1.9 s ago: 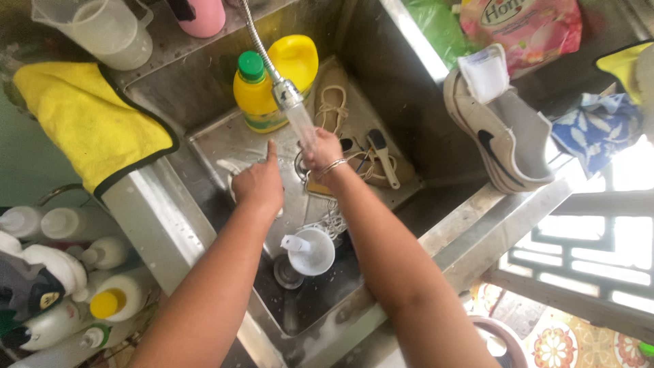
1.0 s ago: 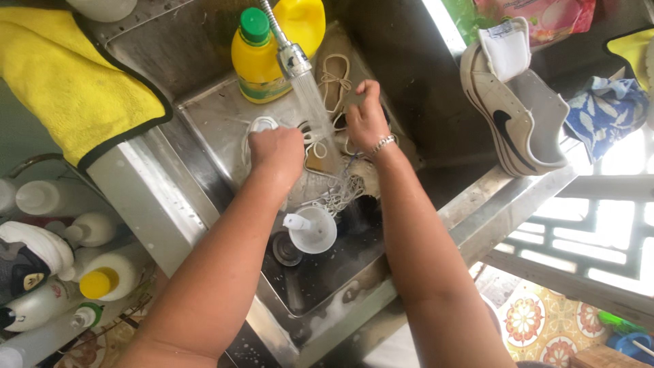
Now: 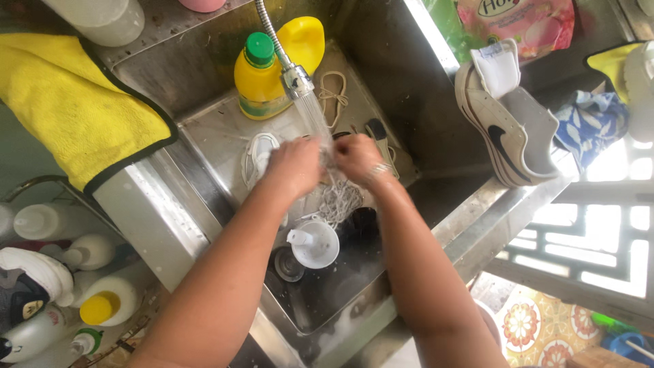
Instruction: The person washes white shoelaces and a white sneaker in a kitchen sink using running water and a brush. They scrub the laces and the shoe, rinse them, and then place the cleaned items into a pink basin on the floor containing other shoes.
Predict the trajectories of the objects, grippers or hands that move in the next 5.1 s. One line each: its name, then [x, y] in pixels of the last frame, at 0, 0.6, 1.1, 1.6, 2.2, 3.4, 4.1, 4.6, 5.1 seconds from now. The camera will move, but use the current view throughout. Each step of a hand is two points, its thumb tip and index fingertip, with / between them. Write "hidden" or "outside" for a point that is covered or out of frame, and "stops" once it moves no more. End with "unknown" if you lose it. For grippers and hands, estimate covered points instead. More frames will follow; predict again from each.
cream-white shoelaces: [328, 155] [360, 171] hidden hidden [393, 161] [431, 134] [324, 114] [293, 120] [296, 118]
small white plastic scoop: [301, 238] [301, 238] [301, 238] [301, 238] [301, 238] [301, 238] [301, 238] [290, 235] [319, 231]
left hand: [321, 170]/[313, 152] [329, 174]/[322, 173] [316, 183]/[316, 179] [320, 180]/[321, 175] [356, 172]/[352, 153] [378, 152]/[375, 172] [338, 104]/[339, 113] [217, 78]/[297, 50] [203, 76]/[306, 39]
right hand: [327, 157]/[335, 156] [395, 143]/[397, 154] [317, 190]/[326, 187] [327, 193]/[333, 190] [499, 145]/[486, 149] [485, 129]/[458, 125] [334, 153]/[331, 140] [291, 260]/[274, 228] [358, 165]/[359, 160]

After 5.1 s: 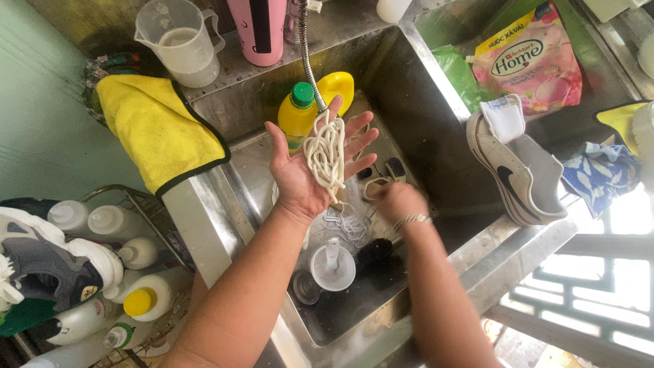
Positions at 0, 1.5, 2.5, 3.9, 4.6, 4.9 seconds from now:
cream-white shoelaces: [327, 153] [353, 169] [365, 177] [356, 165] hidden hidden
white-handled scrub brush: [396, 174] hidden [388, 196] [377, 175] [384, 170] [387, 171]
left hand: [261, 120]/[339, 96] [344, 140]/[362, 150] [366, 165]/[368, 178] [358, 156]/[361, 164] [352, 167]/[357, 165] [356, 165]/[362, 164]
right hand: [377, 201]/[378, 197] [333, 279]/[333, 277] [394, 215]/[400, 189] [379, 184]/[376, 180] [375, 185]/[365, 196] [375, 187]/[362, 192]

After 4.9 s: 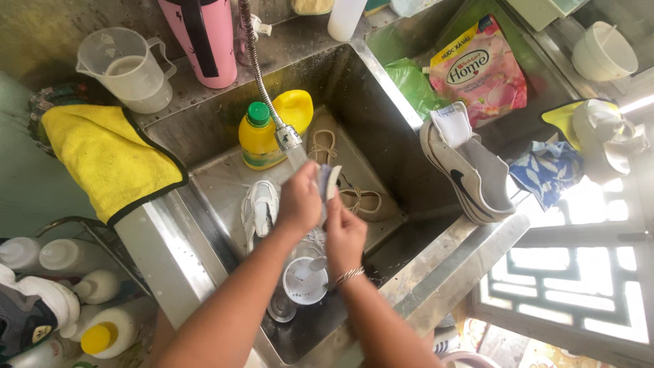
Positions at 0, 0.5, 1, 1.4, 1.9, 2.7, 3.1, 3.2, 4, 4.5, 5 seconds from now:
cream-white shoelaces: hidden hidden [317, 184] [318, 185] [297, 183] [303, 182] [299, 168] [300, 168] [311, 174] [305, 173] [339, 194]
white-handled scrub brush: [330, 184] [335, 178] [331, 170] [332, 171] [329, 175] [319, 264] [315, 269] [314, 270] [319, 197] [325, 212] hidden
left hand: [314, 179]/[320, 177] [313, 188]/[322, 186] [312, 175]/[320, 181] [315, 185]/[324, 184] [294, 164]/[299, 163] [292, 157]/[310, 159] [263, 148]/[306, 138] [263, 147]/[305, 136] [301, 172]/[312, 172] [300, 167]/[304, 161] [331, 185]/[343, 169]
right hand: [336, 198]/[326, 205] [337, 197]/[334, 190] [329, 196]/[330, 190] [332, 191]/[332, 184] [332, 198]/[331, 196] [309, 299]/[312, 299] [319, 293]/[317, 289] [332, 288]/[318, 285] [320, 232]/[324, 203] [329, 241]/[334, 217] [342, 217]/[362, 185]

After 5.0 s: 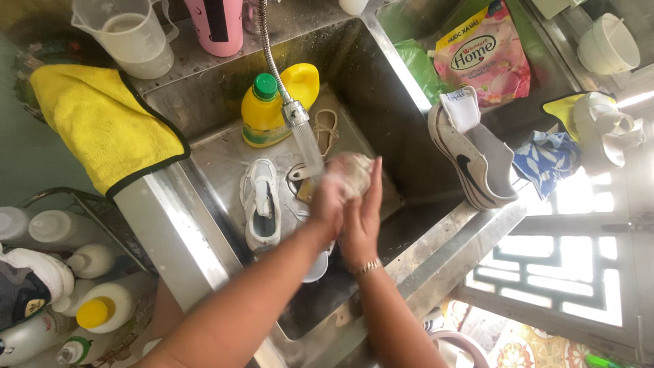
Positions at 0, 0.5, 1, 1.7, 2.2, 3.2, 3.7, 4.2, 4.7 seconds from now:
cream-white shoelaces: [353, 175] [366, 199] [364, 205] [361, 189] [359, 177] [341, 196] [332, 206] [345, 193] [357, 180]
left hand: [344, 165]/[356, 150] [330, 160]/[381, 172] [345, 172]/[370, 186] [338, 177]/[367, 172] [339, 172]/[372, 169] [351, 179]/[370, 164] [329, 166]/[359, 159] [339, 170]/[366, 163] [305, 152]/[329, 153]
right hand: [356, 198]/[378, 167] [352, 186]/[345, 176] [415, 167]/[389, 186] [329, 200]/[332, 164] [339, 186]/[339, 150] [327, 189]/[331, 145] [337, 185]/[330, 147] [320, 196]/[318, 158] [386, 169]/[367, 180]

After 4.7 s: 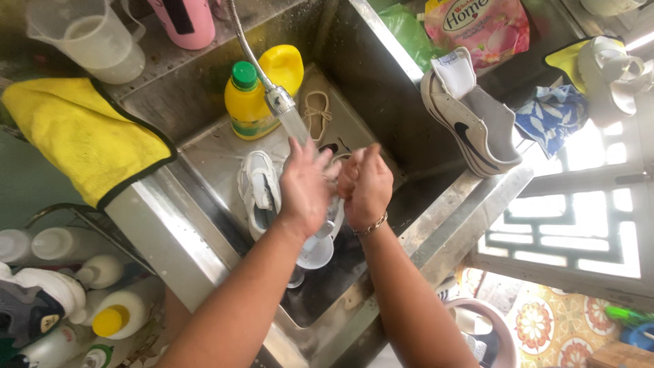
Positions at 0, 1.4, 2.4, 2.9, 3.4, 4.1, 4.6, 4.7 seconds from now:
cream-white shoelaces: [345, 167] hidden [330, 202] [333, 196] [336, 189] hidden hidden hidden
left hand: [288, 143]/[315, 141] [268, 135]/[280, 131] [316, 144]/[331, 152] [327, 168]/[368, 157] [336, 178]/[366, 165] [341, 176]/[370, 163] [333, 167]/[368, 163] [333, 164]/[371, 161]
right hand: [375, 152]/[357, 165] [315, 262]/[309, 255] [325, 208]/[319, 174] [319, 201]/[313, 158] [313, 194]/[314, 148] [312, 196]/[310, 157] [325, 182]/[322, 145] [324, 188]/[320, 151]

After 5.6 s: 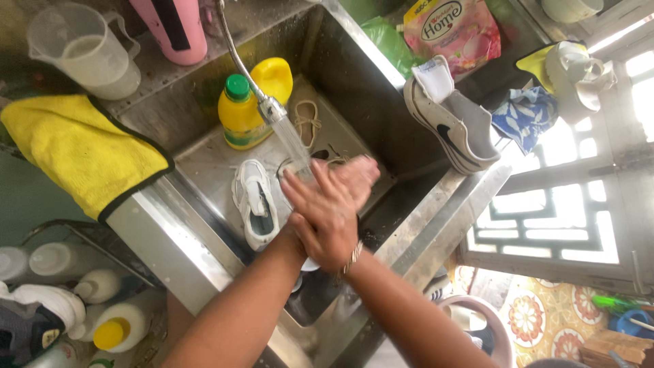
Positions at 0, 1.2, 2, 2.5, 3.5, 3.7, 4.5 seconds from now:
cream-white shoelaces: hidden hidden hidden [331, 187] [370, 158] [376, 154] [320, 147]
left hand: [316, 163]/[363, 157] [325, 166]/[355, 156] [337, 182]/[362, 168] [322, 167]/[353, 161] [316, 146]/[352, 137] [315, 145]/[344, 135] [297, 118]/[305, 139]
right hand: [306, 204]/[303, 168] [313, 192]/[309, 151] [310, 203]/[308, 159] [332, 172]/[323, 137] [391, 126]/[377, 156] [408, 114]/[390, 147] [314, 140]/[307, 141]

